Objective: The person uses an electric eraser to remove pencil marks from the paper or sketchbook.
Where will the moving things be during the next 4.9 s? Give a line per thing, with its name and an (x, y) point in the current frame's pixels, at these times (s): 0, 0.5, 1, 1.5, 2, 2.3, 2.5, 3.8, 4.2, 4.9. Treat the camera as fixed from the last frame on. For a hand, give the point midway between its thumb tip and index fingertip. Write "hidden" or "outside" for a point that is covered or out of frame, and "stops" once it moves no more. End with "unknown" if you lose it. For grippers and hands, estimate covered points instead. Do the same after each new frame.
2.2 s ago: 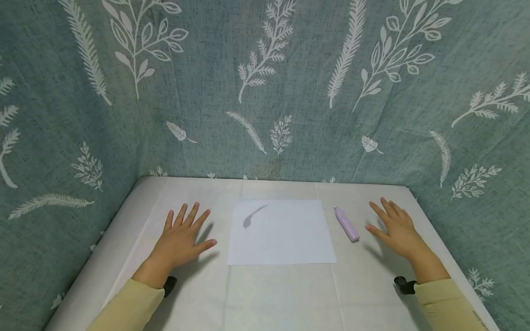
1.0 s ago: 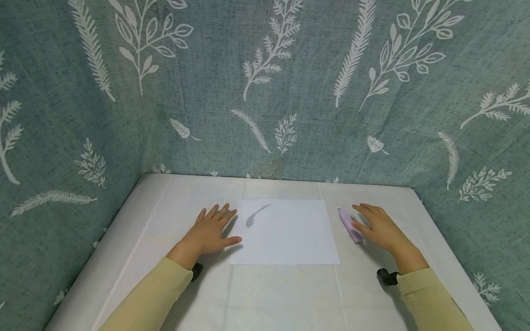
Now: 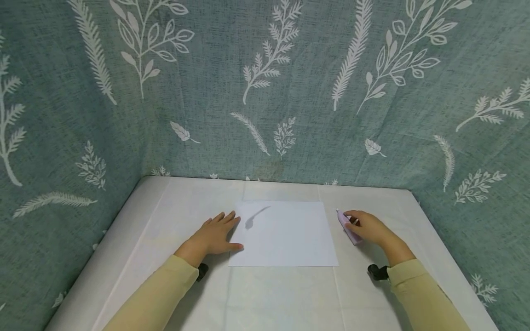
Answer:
lilac electric eraser: (349, 227) (347, 227) (347, 229) (349, 226) (350, 223) (348, 221) (346, 222) (303, 206) (291, 204) (283, 206)
right hand: (336, 220) (335, 220) (335, 223) (338, 226) (338, 223) (335, 221) (332, 220) (292, 204) (280, 202) (273, 204)

